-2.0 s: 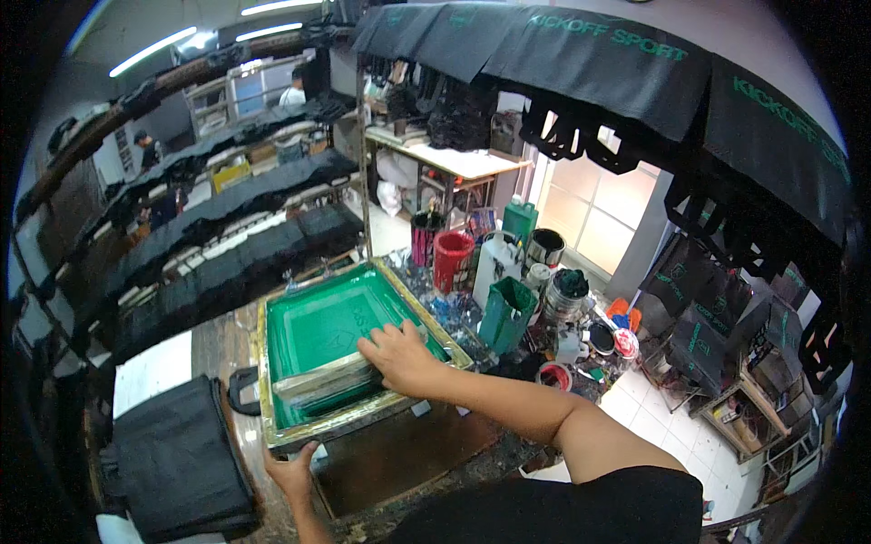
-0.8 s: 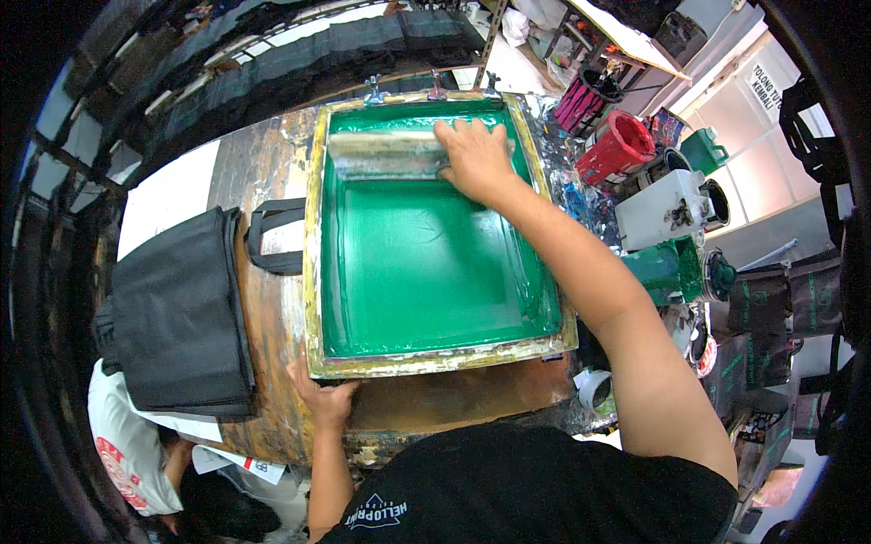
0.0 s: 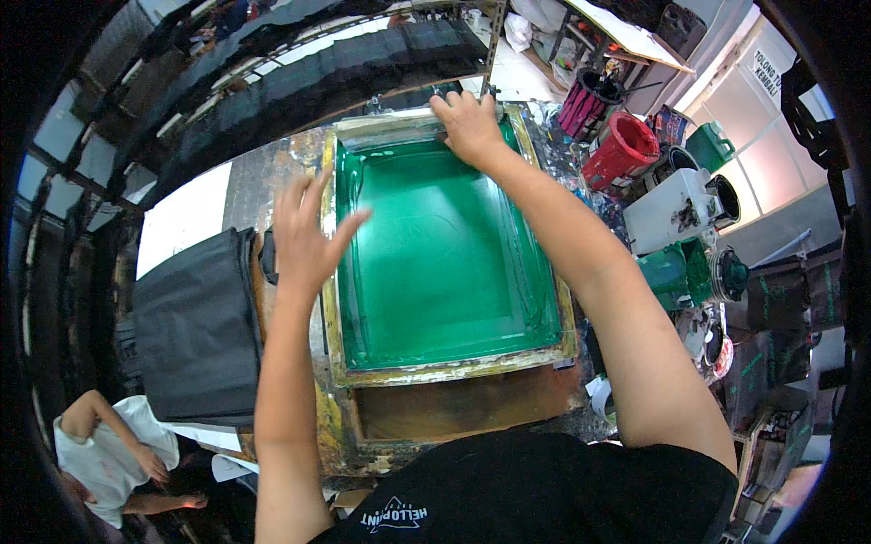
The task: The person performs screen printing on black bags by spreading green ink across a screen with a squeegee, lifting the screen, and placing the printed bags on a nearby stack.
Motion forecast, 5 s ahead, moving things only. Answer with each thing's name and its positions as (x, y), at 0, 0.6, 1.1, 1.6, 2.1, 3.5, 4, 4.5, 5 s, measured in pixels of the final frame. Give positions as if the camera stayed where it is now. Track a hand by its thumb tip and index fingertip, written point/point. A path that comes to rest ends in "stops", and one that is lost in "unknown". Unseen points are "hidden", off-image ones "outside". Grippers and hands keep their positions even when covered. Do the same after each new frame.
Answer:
wooden squeegee: (415, 131) (418, 149) (427, 248) (434, 307) (447, 350) (385, 63) (378, 68) (369, 79) (362, 54)
screen printing frame with green ink: (442, 248) (442, 248) (442, 248) (442, 248) (443, 254) (419, 158) (428, 135) (425, 127) (377, 116)
black tote bag: (268, 256) (268, 256) (268, 256) (268, 256) (268, 256) (418, 254) (306, 312) (242, 366) (214, 529)
left hand: (372, 218)/(326, 173) (408, 158)/(367, 153) (421, 259)/(373, 255) (426, 323)/(381, 311) (366, 384)/(323, 350) (321, 312)/(310, 283) (184, 364)/(169, 340) (178, 414)/(155, 426) (423, 354)/(410, 345)
right hand: (447, 129)/(436, 104) (450, 152)/(442, 131) (473, 247)/(462, 231) (480, 309)/(471, 291) (477, 367)/(474, 337) (339, 83)/(429, 31) (387, 70)/(465, 39) (385, 84)/(466, 40) (425, 52)/(490, 11)

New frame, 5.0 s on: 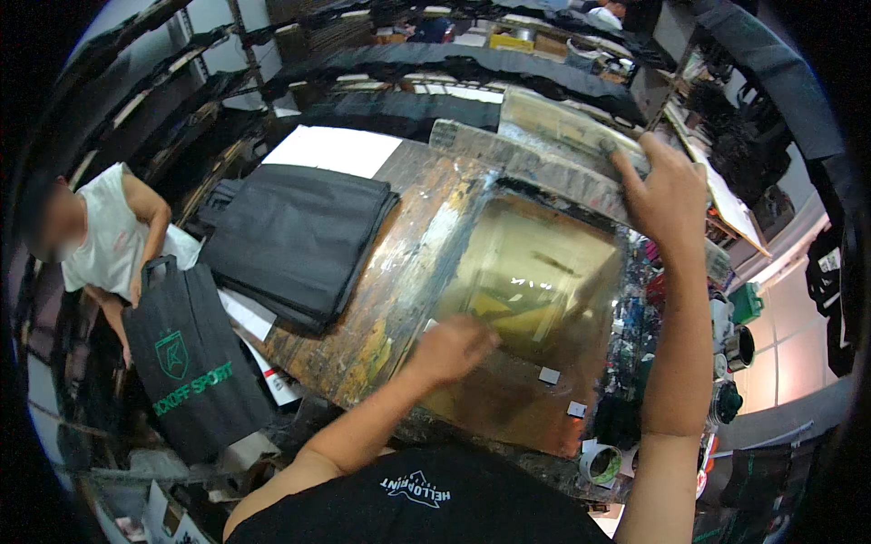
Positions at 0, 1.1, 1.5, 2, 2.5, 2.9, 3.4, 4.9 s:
wooden squeegee: (585, 136) (590, 135) (593, 128) (555, 118) (550, 123) (547, 220) (538, 296) (555, 193)
screen printing frame with green ink: (558, 171) (577, 177) (579, 178) (612, 198) (612, 204) (578, 196) (539, 279) (531, 285)
black tote bag: (299, 238) (309, 234) (468, 266) (509, 266) (529, 289) (421, 226) stops
left hand: (489, 344)/(482, 333) (372, 236)/(364, 232) (553, 302)/(545, 296) (519, 334)/(530, 311) (554, 361)/(561, 334) (551, 324)/(537, 290) (450, 339)/(427, 293) (427, 360)/(402, 308)
right hand: (614, 153)/(644, 148) (614, 144)/(645, 147) (612, 140)/(643, 140) (623, 118)/(646, 157) (620, 121)/(643, 148) (606, 136)/(640, 151) (566, 328)/(576, 286) (571, 213)/(575, 182)

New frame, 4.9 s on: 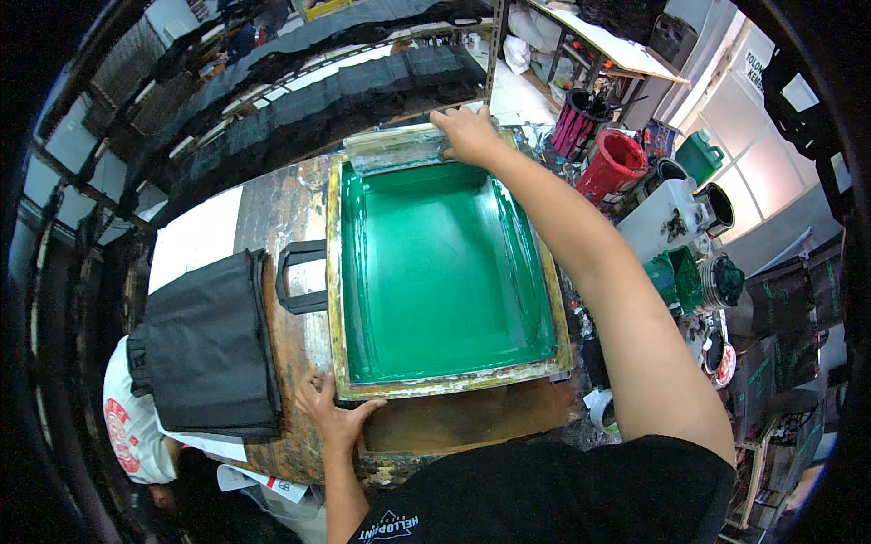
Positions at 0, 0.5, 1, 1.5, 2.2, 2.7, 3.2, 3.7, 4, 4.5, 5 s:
wooden squeegee: (419, 144) (415, 149) (421, 175) (441, 295) (451, 363) (442, 352) (390, 178) (378, 98) (385, 94) (389, 92) (366, 93)
screen printing frame with green ink: (442, 265) (445, 266) (445, 266) (445, 266) (445, 266) (431, 256) (428, 226) (406, 151) (413, 155) (413, 142) (391, 148)
black tote bag: (299, 276) (299, 276) (299, 276) (299, 276) (299, 276) (299, 276) (299, 276) (418, 267) (312, 323) (239, 406) (188, 464)
left hand: (383, 401)/(329, 368) (406, 163)/(377, 139) (413, 185)/(378, 180) (430, 309)/(393, 303) (390, 392)/(330, 361) (361, 386)/(312, 360) (355, 334)/(299, 318) (289, 298)/(282, 288) (183, 381)/(182, 371) (171, 410)/(161, 411) (282, 335)/(254, 340)
right hand: (449, 155)/(435, 120) (447, 144)/(436, 131) (454, 171)/(444, 160) (481, 292)/(471, 278) (492, 363)/(470, 344) (468, 373)/(468, 331) (404, 193)/(458, 129) (380, 91)/(442, 42) (391, 85)/(450, 40) (425, 83)/(466, 34) (410, 89)/(459, 35)

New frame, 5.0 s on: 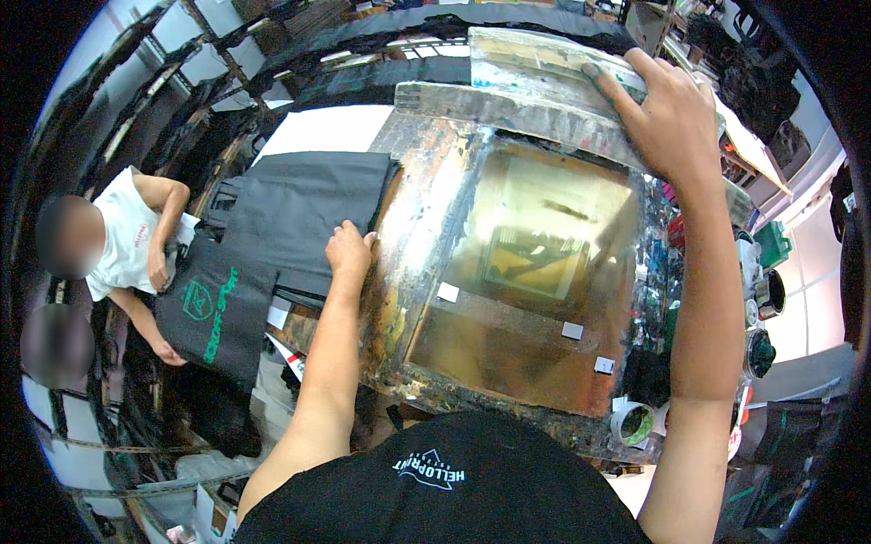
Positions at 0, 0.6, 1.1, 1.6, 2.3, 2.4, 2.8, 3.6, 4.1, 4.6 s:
wooden squeegee: (572, 68) (570, 66) (559, 80) (546, 65) (574, 156) (555, 222) (544, 253) (550, 182) (548, 140) (555, 134)
screen printing frame with green ink: (551, 120) (553, 119) (582, 125) (590, 132) (554, 205) (554, 212) (545, 229) (541, 240) (538, 240) (551, 236)
black tote bag: (306, 218) (397, 222) (499, 244) (538, 239) (421, 190) stops
left hand: (375, 236)/(346, 230) (508, 217)/(498, 212) (536, 311)/(527, 268) (574, 306)/(569, 260) (446, 194)/(419, 154) (455, 256)/(432, 215) (454, 312)/(420, 257) (447, 331)/(415, 273) (442, 330)/(411, 274) (553, 144)/(533, 107)
right hand: (602, 77)/(633, 62) (599, 69)/(630, 59) (589, 55)/(625, 77) (584, 52)/(611, 52) (583, 168)/(614, 138) (588, 254)/(597, 210) (579, 289)/(581, 247) (576, 200)/(572, 168) (569, 152)/(565, 124) (578, 145)/(571, 131)

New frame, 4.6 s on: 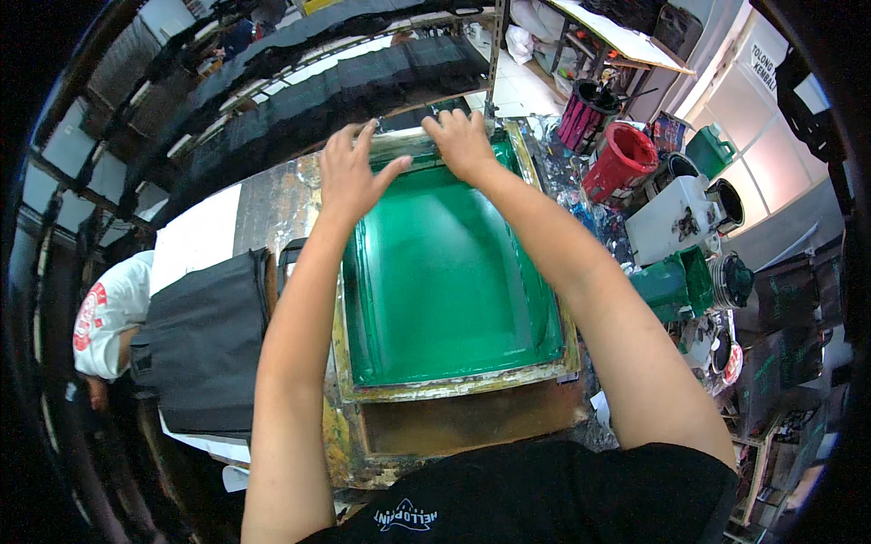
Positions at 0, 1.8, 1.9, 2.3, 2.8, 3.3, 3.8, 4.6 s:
wooden squeegee: (408, 141) (454, 363) (454, 363) (421, 278) (299, 143) (353, 97) (335, 133) (454, 63)
screen printing frame with green ink: (449, 265) (443, 272) (443, 273) (443, 293) (428, 199) (435, 176) (459, 209) (490, 148)
black tote bag: (288, 261) (288, 261) (288, 261) (288, 261) (447, 263) (358, 309) (239, 381) (268, 407)
black tote bag: (204, 347) (204, 347) (204, 347) (204, 347) (204, 347) (204, 347) (204, 347) (228, 329)
left hand: (407, 160)/(369, 126) (377, 396)/(336, 370) (375, 396)/(335, 371) (294, 345)/(230, 319) (364, 336)/(330, 313) (212, 338)/(202, 312) (145, 420)/(129, 419) (261, 335)/(237, 336)
right hand: (442, 138)/(428, 125) (485, 377)/(474, 353) (483, 377)/(474, 353) (423, 295)/(467, 239) (335, 95)/(457, 80) (353, 65)/(449, 53) (330, 164)/(417, 107) (328, 105)/(353, 78)

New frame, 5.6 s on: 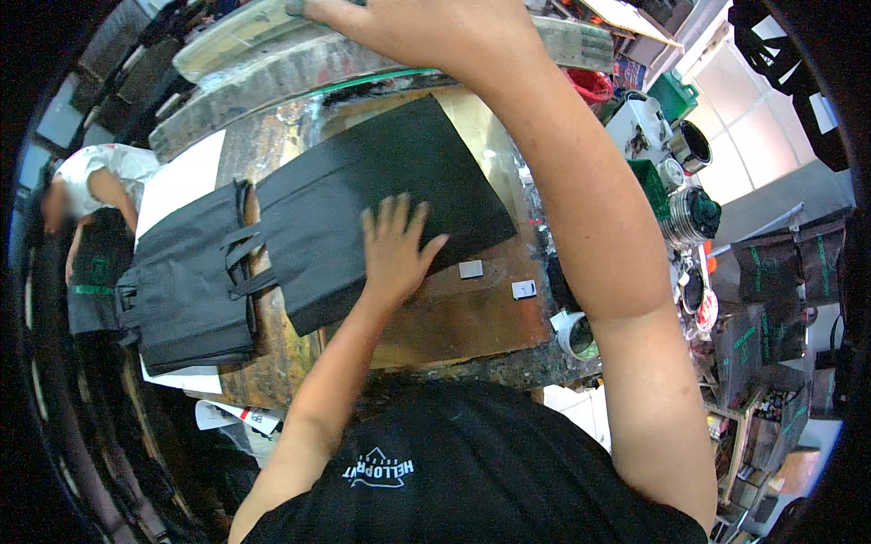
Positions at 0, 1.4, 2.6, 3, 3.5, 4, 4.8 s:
wooden squeegee: (279, 30) (348, 155) (376, 137) (373, 96) (388, 77) (369, 93) (380, 125)
screen printing frame with green ink: (374, 65) (391, 158) (399, 186) (398, 189) (410, 185) stops
black tote bag: (374, 211) (266, 201) stops
left hand: (443, 239)/(421, 204) (252, 244)/(232, 220) (353, 322)/(299, 286) (351, 322)/(298, 290) (352, 317)/(306, 288) (351, 328)/(306, 298) (370, 133)/(338, 134)
right hand: outside (364, 168)/(388, 120) (413, 146)/(397, 122) (399, 95)/(390, 84) (420, 77)/(409, 60) (396, 80)/(382, 69) (411, 124)/(398, 105)

